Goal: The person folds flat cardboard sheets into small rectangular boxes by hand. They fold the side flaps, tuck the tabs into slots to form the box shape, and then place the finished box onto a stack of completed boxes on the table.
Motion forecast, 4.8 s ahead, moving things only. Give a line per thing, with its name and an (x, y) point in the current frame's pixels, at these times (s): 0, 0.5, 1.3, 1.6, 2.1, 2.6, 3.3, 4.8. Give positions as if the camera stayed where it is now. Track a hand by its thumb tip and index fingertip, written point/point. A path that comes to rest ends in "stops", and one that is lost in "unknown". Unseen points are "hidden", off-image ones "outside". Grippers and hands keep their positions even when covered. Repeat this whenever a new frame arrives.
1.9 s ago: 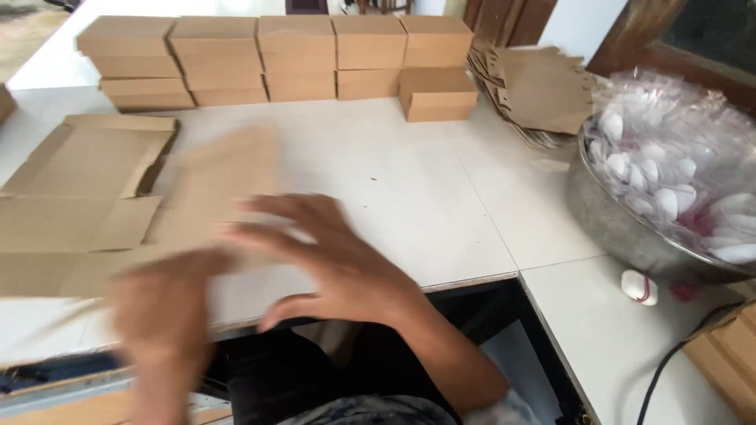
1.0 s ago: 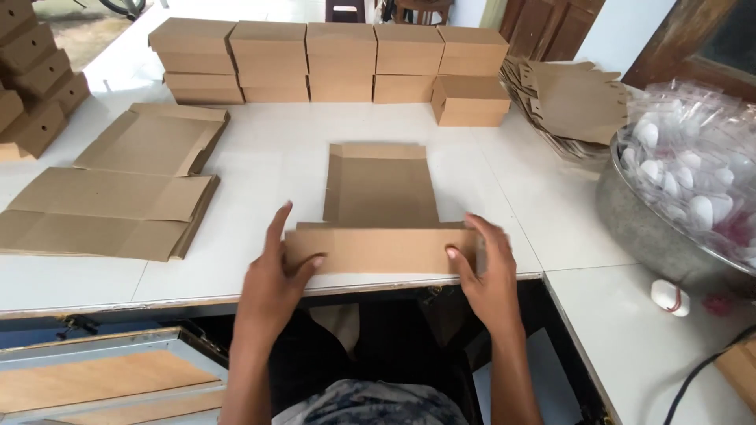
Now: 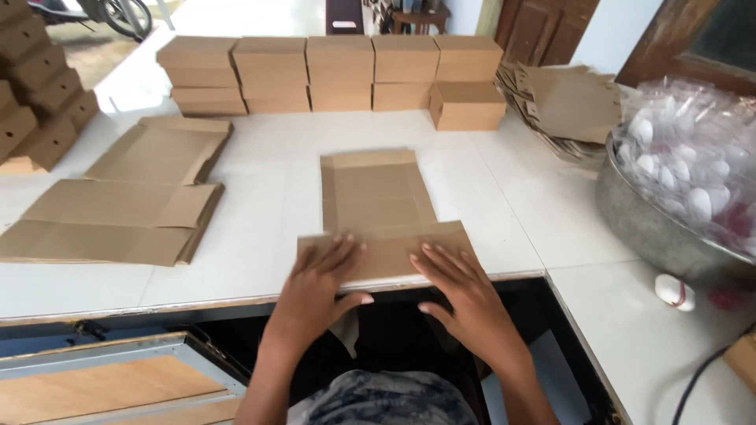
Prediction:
flat brown cardboard box blank: (380, 222) (387, 224) (391, 224) (388, 224) (395, 219) (390, 223) (371, 202) (354, 204)
left hand: (370, 299)/(364, 245) (338, 269)/(351, 245) (350, 245)/(341, 215) (351, 244)/(358, 224) (352, 245)/(352, 226) (363, 225)/(358, 221) (343, 181)/(352, 164) (277, 144)/(297, 142)
right hand: (420, 306)/(406, 259) (456, 260)/(443, 255) (393, 263)/(384, 226) (416, 250)/(423, 216) (361, 262)/(362, 228) (424, 238)/(441, 204) (420, 239)/(422, 171) (391, 266)/(370, 246)

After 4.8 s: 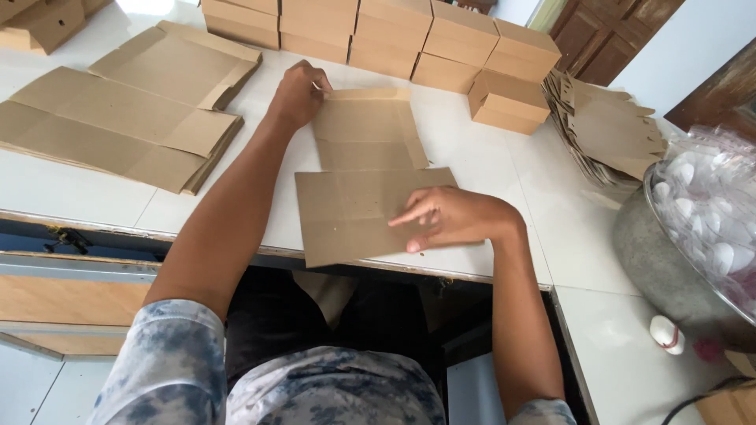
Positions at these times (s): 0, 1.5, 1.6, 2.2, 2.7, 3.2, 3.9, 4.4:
flat brown cardboard box blank: (372, 177) (383, 213) (383, 212) (387, 202) (391, 172) (389, 161) (384, 170) (383, 168)
left hand: (308, 94)/(329, 97) (355, 133)/(354, 122) (354, 133)/(353, 122) (358, 132)/(349, 123) (375, 92)/(352, 88) (346, 133)/(370, 124) (387, 140)/(381, 123) (380, 132)/(375, 118)
right hand: (412, 249)/(391, 224) (355, 145)/(367, 130) (351, 144)/(363, 130) (403, 121)/(398, 117) (425, 102)/(420, 103) (426, 132)/(422, 132) (401, 122)/(388, 114) (386, 140)/(393, 124)

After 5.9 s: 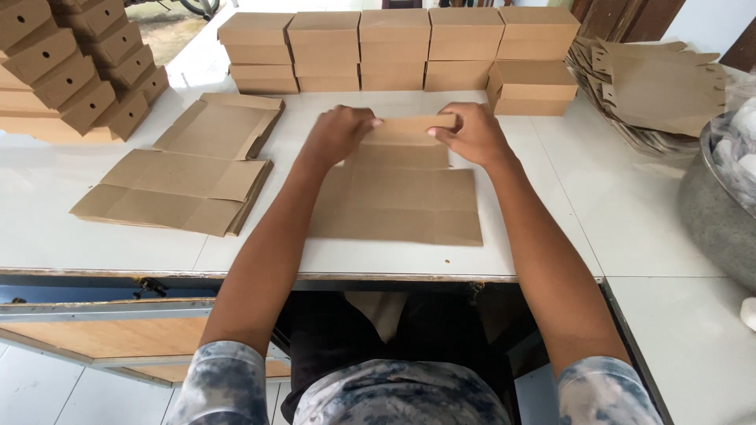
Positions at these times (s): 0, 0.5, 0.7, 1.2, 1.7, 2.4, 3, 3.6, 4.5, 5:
flat brown cardboard box blank: (398, 183) (399, 185) (401, 189) (397, 196) (394, 203) (393, 197) (395, 196) (397, 200) (404, 190) (403, 189)
left hand: (376, 124)/(375, 131) (366, 113)/(366, 94) (348, 100)/(348, 95) (339, 116)/(335, 108) (358, 131)/(362, 112) (348, 129)/(339, 99) (371, 151)/(377, 114) (386, 154)/(367, 132) (389, 156)/(371, 148) (376, 171)/(383, 129)
right hand: (433, 136)/(434, 124) (443, 114)/(448, 104) (444, 115)/(451, 94) (438, 133)/(431, 105) (436, 141)/(425, 128) (423, 149)/(423, 131) (426, 149)/(424, 132) (427, 149)/(422, 136) (437, 139)/(434, 126) (436, 140)/(431, 131)

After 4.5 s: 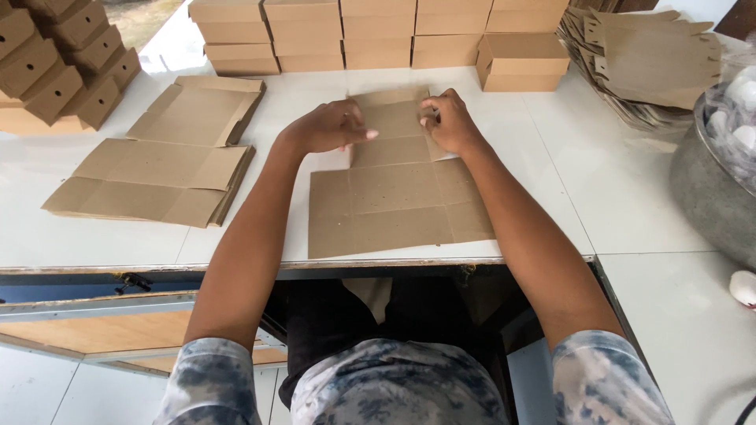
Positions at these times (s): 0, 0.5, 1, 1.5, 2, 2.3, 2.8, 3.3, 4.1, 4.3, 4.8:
flat brown cardboard box blank: (393, 174) (392, 172) (395, 172) (396, 173) (404, 158) (405, 162) (405, 165) (405, 165) (405, 165) (404, 164) (414, 145)
left hand: (376, 138)/(357, 130) (364, 154)/(370, 110) (383, 144)/(366, 115) (376, 136)/(361, 109) (352, 157)/(337, 158) (355, 146)/(346, 142) (387, 175)/(393, 117) (391, 186)/(397, 139) (372, 192)/(393, 133) (365, 164)/(376, 120) (361, 170)/(347, 187)
right hand: (426, 119)/(423, 105) (425, 119)/(419, 111) (426, 121)/(421, 111) (426, 120)/(420, 110) (448, 101)/(440, 93) (444, 104)/(436, 98) (434, 106)/(427, 98) (432, 110)/(426, 100) (433, 110)/(426, 101) (436, 107)/(427, 98) (464, 90)/(455, 72)

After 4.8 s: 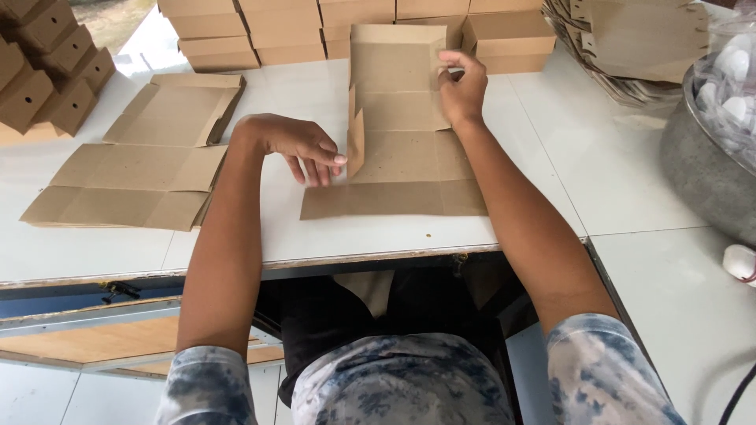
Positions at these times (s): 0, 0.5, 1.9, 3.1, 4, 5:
flat brown cardboard box blank: (399, 133) (408, 143) (409, 162) (401, 164) (404, 162) (407, 160)
left hand: (346, 162)/(333, 180) (351, 179)/(362, 173) (371, 254)/(417, 172) (376, 108)/(371, 94) stops
right hand: (448, 74)/(438, 56) (435, 87)/(427, 74) (412, 107)/(427, 67) (415, 108)/(401, 69) (405, 103)/(397, 79) (391, 96)/(404, 76)

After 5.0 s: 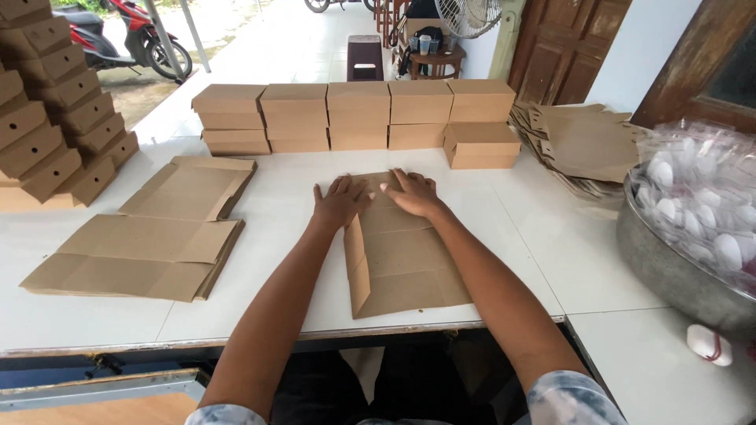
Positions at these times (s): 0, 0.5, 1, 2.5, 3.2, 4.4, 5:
flat brown cardboard box blank: (398, 242) (395, 245) (394, 246) (384, 224) (387, 231) (388, 231) (368, 230)
left hand: (369, 199)/(365, 182) (367, 197)/(363, 183) (360, 205)/(363, 186) (323, 181)/(349, 147) (354, 191)/(358, 175) (347, 188)/(345, 180) (314, 188)/(331, 162)
right hand: (385, 188)/(396, 172) (375, 193)/(388, 175) (375, 192)/(389, 178) (393, 200)/(402, 190) (396, 204)/(401, 180) (388, 193)/(400, 195) (396, 219)/(408, 204)

